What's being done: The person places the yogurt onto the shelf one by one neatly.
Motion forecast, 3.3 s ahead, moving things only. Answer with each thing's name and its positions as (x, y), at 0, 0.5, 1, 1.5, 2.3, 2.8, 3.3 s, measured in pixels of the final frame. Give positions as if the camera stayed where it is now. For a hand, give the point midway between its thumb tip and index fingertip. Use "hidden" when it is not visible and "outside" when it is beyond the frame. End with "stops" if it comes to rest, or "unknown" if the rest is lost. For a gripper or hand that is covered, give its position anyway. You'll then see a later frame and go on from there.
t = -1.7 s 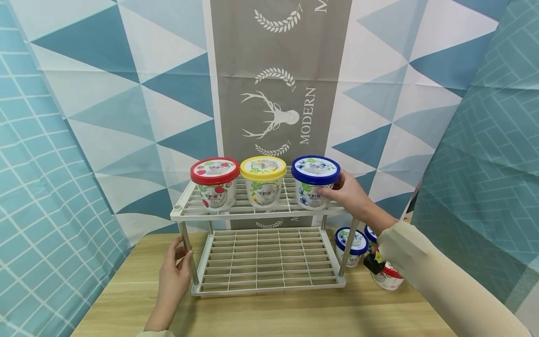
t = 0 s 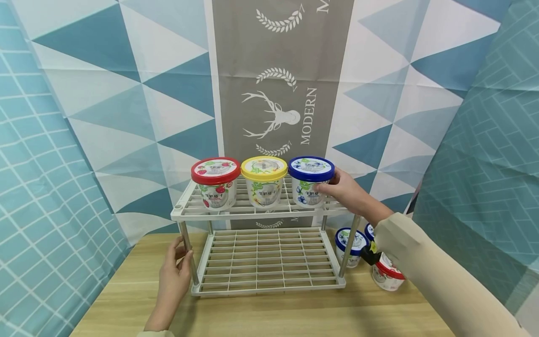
right hand: (311, 178) (312, 178) (326, 172) (347, 170) (384, 193) (398, 218) (404, 241)

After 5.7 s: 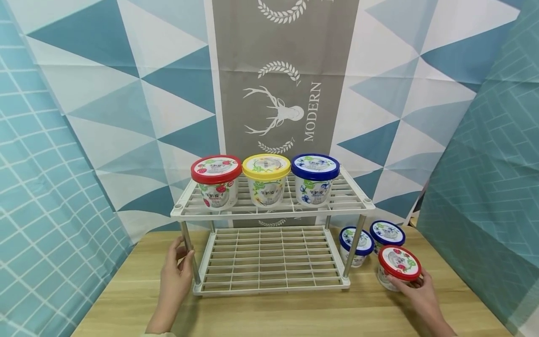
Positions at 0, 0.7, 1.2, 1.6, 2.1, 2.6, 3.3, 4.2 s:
red-lidded yogurt tub: (397, 268) (397, 268) (397, 268) (401, 270) (400, 272) (392, 272) (386, 275) hidden
right hand: (404, 274) (399, 271) (399, 269) (402, 271) (402, 273) (395, 274) (388, 276) unknown

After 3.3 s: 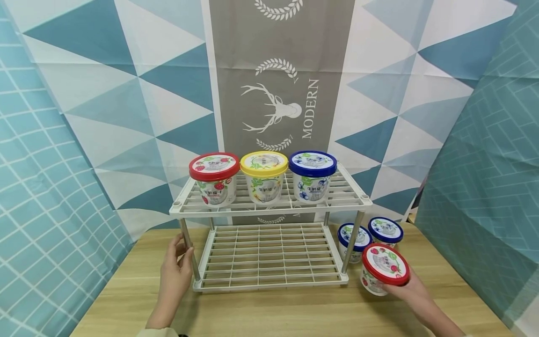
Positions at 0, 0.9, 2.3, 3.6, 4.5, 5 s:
red-lidded yogurt tub: (383, 271) hidden (344, 274) (324, 270) (315, 268) (311, 269)

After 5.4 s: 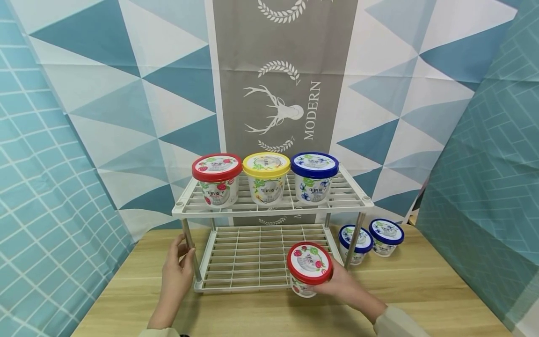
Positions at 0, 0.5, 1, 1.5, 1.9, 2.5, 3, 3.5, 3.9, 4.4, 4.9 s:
red-lidded yogurt tub: (308, 270) (301, 269) (297, 268) (294, 267) (292, 266) (287, 265) (283, 265) (280, 265) (277, 265) (274, 265) (271, 264)
right hand: (307, 272) (299, 271) (294, 270) (291, 269) (288, 267) (283, 266) (279, 267) (276, 265) (272, 265) (271, 265) (267, 265)

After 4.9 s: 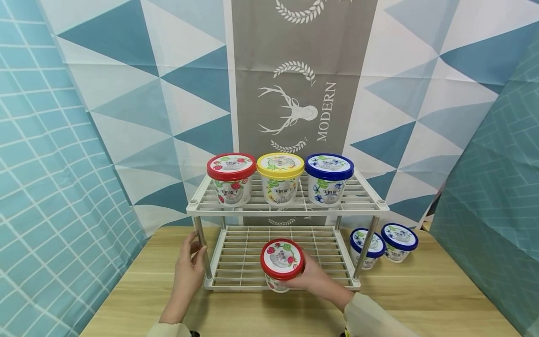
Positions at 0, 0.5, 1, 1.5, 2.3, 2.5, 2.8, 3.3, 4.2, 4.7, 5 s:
red-lidded yogurt tub: (281, 265) (276, 265) (273, 264) (270, 265) (266, 262) (265, 262) (263, 261) (260, 261) (255, 260) stops
right hand: (277, 265) (271, 266) (268, 265) (265, 265) (261, 263) (260, 263) (258, 262) (255, 262) (250, 262) stops

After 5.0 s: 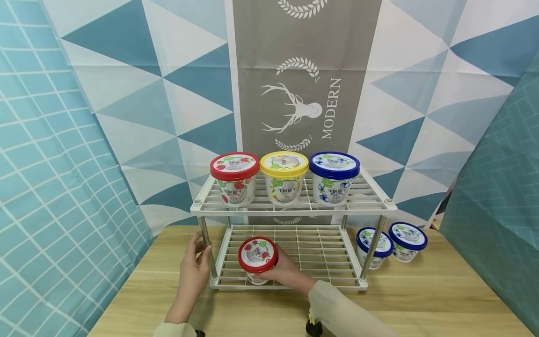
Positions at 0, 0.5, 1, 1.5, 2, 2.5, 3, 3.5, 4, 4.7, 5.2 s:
right hand: (252, 262) (253, 261) (256, 263) (255, 263) (257, 262) (274, 259) (296, 255) (321, 257) (346, 263) (385, 264) (390, 260)

